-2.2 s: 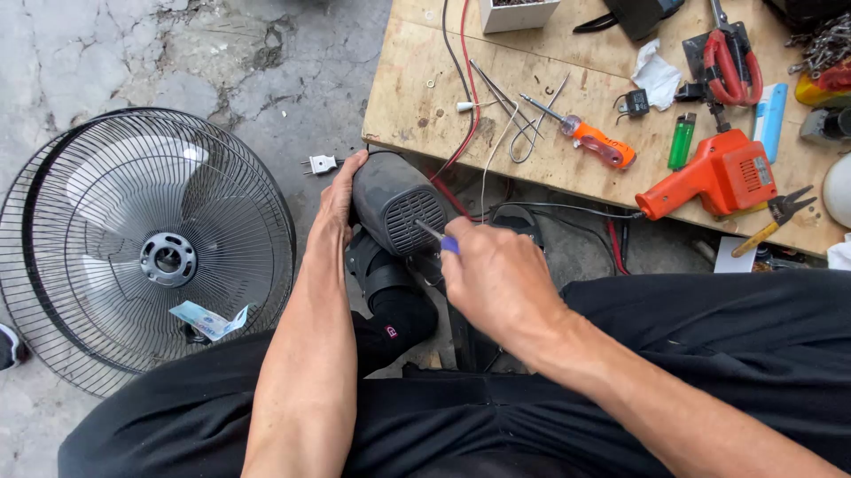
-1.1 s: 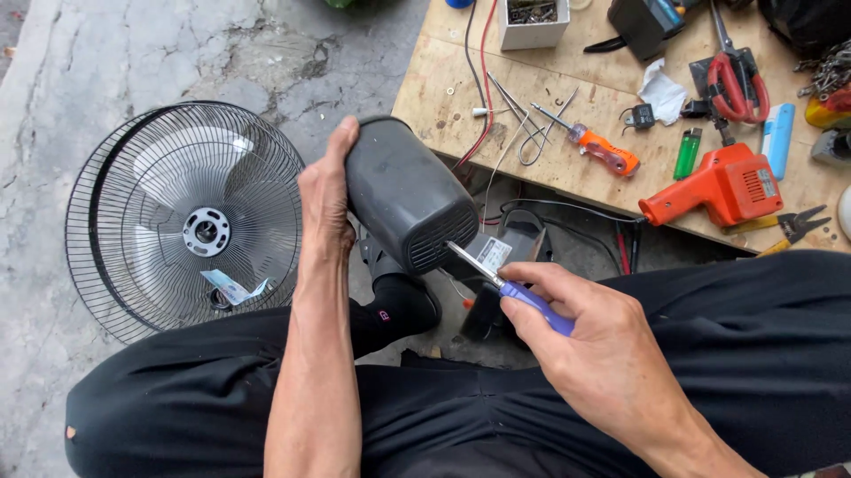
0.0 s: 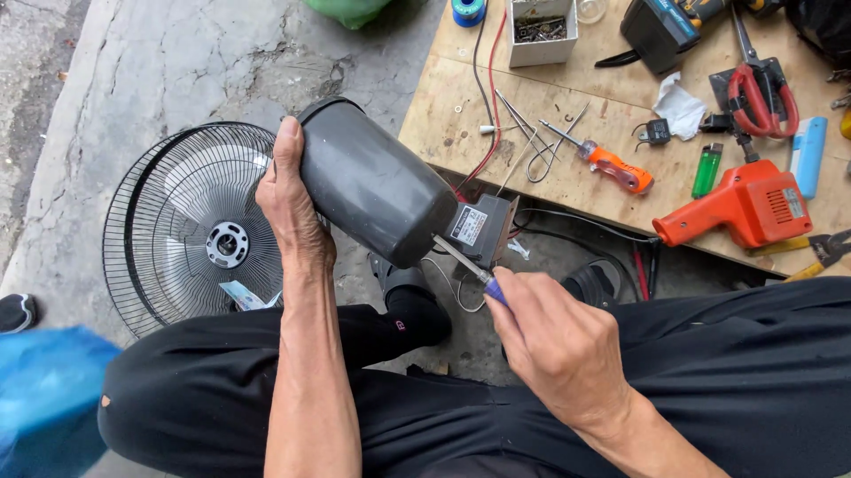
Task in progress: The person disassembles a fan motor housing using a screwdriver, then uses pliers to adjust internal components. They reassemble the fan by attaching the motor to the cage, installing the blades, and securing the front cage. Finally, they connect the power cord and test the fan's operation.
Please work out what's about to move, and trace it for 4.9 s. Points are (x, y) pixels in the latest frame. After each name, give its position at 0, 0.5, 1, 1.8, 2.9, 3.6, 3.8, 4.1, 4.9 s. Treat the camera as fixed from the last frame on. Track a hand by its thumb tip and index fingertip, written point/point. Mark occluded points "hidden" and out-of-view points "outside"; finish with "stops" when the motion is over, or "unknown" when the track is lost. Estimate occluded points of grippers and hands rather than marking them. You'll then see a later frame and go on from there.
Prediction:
dark gray fan motor housing: (375, 182) (401, 167) (417, 165) (425, 168) (432, 173) (507, 219) (521, 218) (510, 232) (424, 239)
purple-handled screwdriver: (489, 283) (520, 277) (536, 284) (553, 302) (632, 130) stops
left hand: (290, 124)/(314, 136) (320, 101)/(338, 117) (343, 98)/(354, 98) (351, 95)/(364, 113) (358, 103)/(342, 94) (393, 135)/(412, 109) (411, 132)/(428, 125) (416, 132)/(411, 140) (355, 152)/(359, 147)
right hand: (494, 289)/(496, 273) (517, 289)/(525, 265) (522, 287)/(515, 284) (527, 284)/(519, 294) (504, 173)/(518, 96) (526, 292)/(554, 164) (544, 295)/(569, 165) (525, 313)/(568, 185) (469, 292)/(473, 201)

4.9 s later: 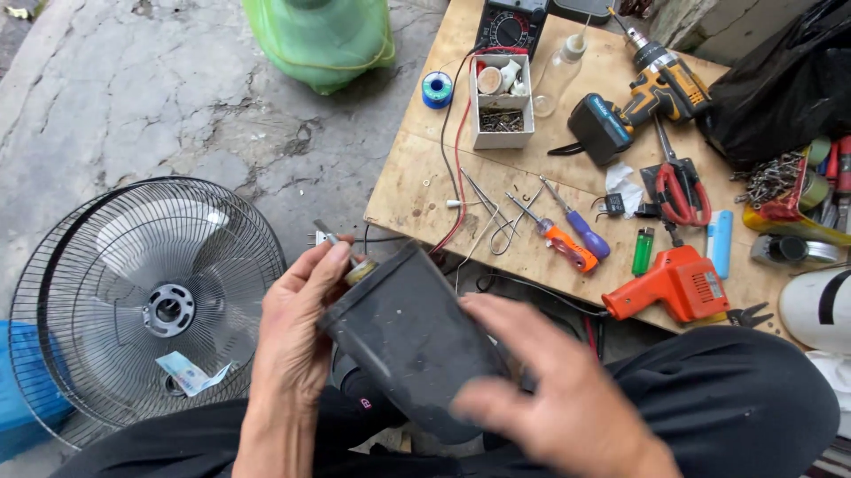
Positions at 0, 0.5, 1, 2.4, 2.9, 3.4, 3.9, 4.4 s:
dark gray fan motor housing: (415, 343) (404, 337) (409, 317) (415, 316) (427, 307) (438, 300) (448, 284) (497, 247)
left hand: (345, 250)/(347, 241) (335, 245)/(338, 245) (332, 230)/(340, 228) (343, 222)/(352, 227) (338, 226)/(355, 232) (348, 219)/(364, 222) (355, 208)/(373, 217) (379, 208)/(399, 213)
right hand: (462, 402)/(464, 307) (536, 194)/(530, 197) (533, 188)/(530, 195) (541, 186)/(538, 196) (538, 188)/(533, 197) (537, 194)/(536, 186) (533, 186)/(524, 190) (562, 188)/(549, 178)

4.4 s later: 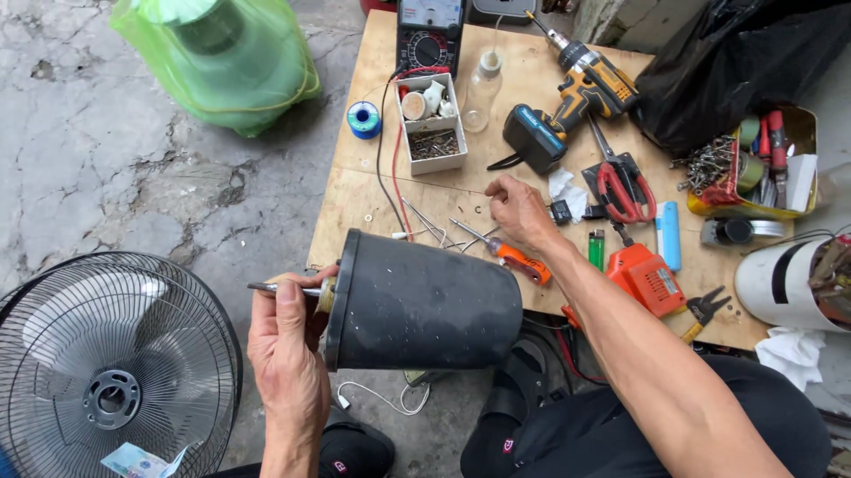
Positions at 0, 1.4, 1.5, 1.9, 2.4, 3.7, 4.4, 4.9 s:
dark gray fan motor housing: (423, 303) (487, 408) (469, 386) (463, 399) (448, 342) (468, 338) stops
small metal retaining clip: (487, 195) hidden hidden hidden hidden (501, 242) (526, 219) (551, 215)
left hand: (283, 287)/(310, 284) (474, 406)/(467, 395) (474, 422)/(470, 411) (462, 430)/(449, 425) (450, 357)/(436, 350) (492, 251)/(492, 250) (522, 238)/(515, 221) (545, 223)/(544, 219)
right hand: (501, 206)/(487, 197) (514, 285)/(509, 257) (505, 315)/(504, 288) (489, 329)/(491, 308) (472, 276)/(475, 260) (502, 246)/(506, 233) (848, 240)/(825, 229) (761, 193)/(789, 185)

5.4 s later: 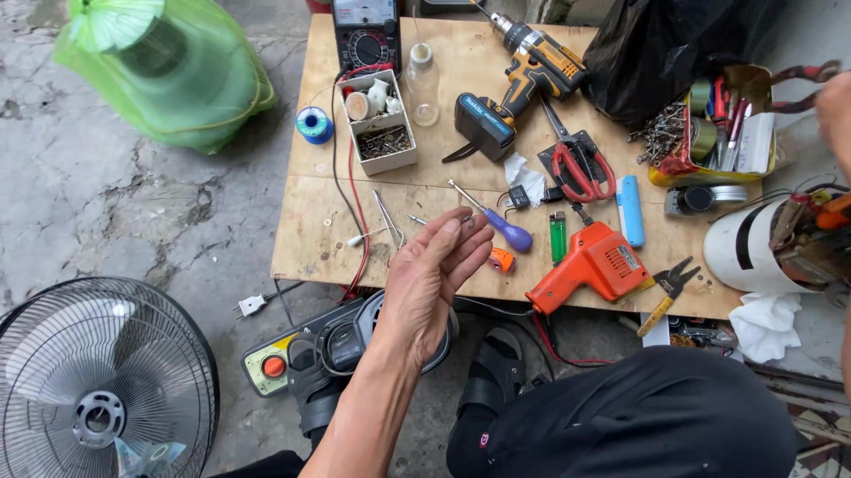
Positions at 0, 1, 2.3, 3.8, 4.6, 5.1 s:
red and black handled pliers: (802, 88) (490, 313) (473, 328) (460, 348) (557, 248) (480, 248)
small metal retaining clip: (468, 214) (411, 285) (436, 293) (415, 315) hidden hidden
left hand: (456, 222)/(468, 212) (397, 295)/(404, 279) (421, 304)/(423, 297) (404, 333)/(399, 330) (338, 239)/(332, 224) (398, 308)/(391, 286)
right hand: (811, 97)/(812, 109) (470, 345)/(455, 342) (455, 360)/(461, 349) (441, 391)/(436, 357) (517, 278)/(514, 254) (472, 271)/(479, 273)

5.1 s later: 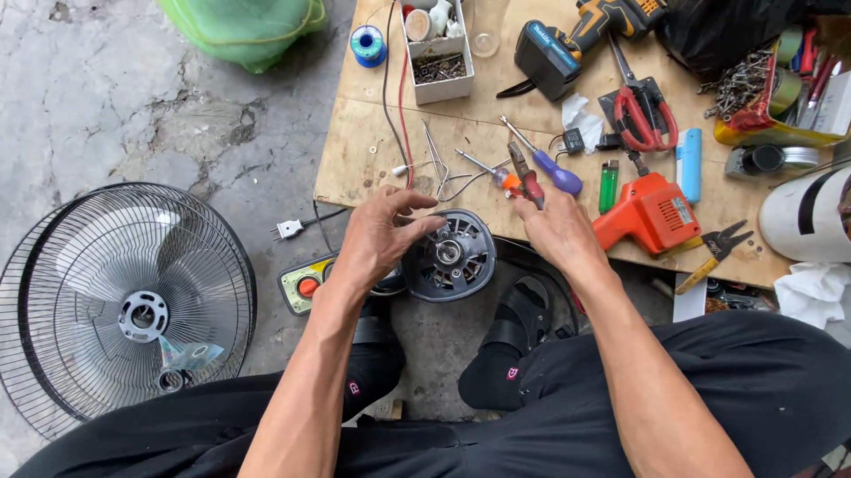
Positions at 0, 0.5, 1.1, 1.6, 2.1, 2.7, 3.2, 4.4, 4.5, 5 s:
red and black handled pliers: (527, 181) (526, 187) (522, 198) (510, 191) (500, 189) (504, 219) (504, 219) (504, 219) (504, 219) (496, 199)
small metal retaining clip: hidden hidden hidden hidden hidden (452, 308) (454, 262) hidden hidden hidden
left hand: (444, 225)/(438, 203) (446, 220)/(444, 206) (437, 212)/(439, 204) (441, 211)/(441, 201) (428, 260)/(425, 248) (447, 325)/(440, 292) (437, 281)/(427, 243) (455, 263)/(447, 252) (453, 263)/(445, 251) (445, 262)/(435, 252)
right hand: (519, 200)/(523, 205) (515, 208)/(519, 221) (502, 209)/(504, 225) (498, 211)/(502, 224) (493, 209)/(515, 170) (460, 310)/(455, 300) (471, 260)/(470, 270) (504, 212)/(497, 210) (528, 197)/(523, 188) (499, 209)/(509, 204)

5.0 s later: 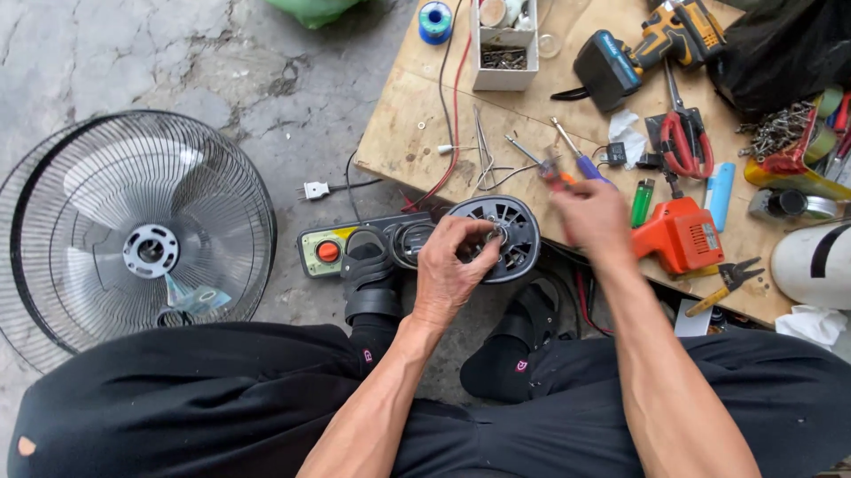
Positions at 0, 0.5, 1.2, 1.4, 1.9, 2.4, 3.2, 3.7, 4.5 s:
red and black handled pliers: (561, 186) (535, 289) (522, 277) (523, 277) (523, 273) (518, 276) (545, 295) (523, 299) (547, 303)
left hand: (501, 239)/(494, 227) (497, 242)/(495, 230) (493, 242)/(494, 224) (493, 242)/(495, 224) (493, 241)/(495, 223) (495, 244)/(497, 224) (513, 234)/(513, 221) (517, 232)/(514, 225) (514, 229)/(521, 218)
right hand: (549, 200)/(557, 198) (532, 317)/(508, 310) (531, 292)/(497, 293) (532, 287)/(500, 294) (530, 281)/(496, 297) (519, 283)/(484, 296) (531, 290)/(490, 296) (508, 290)/(473, 292) (535, 300)/(492, 294)

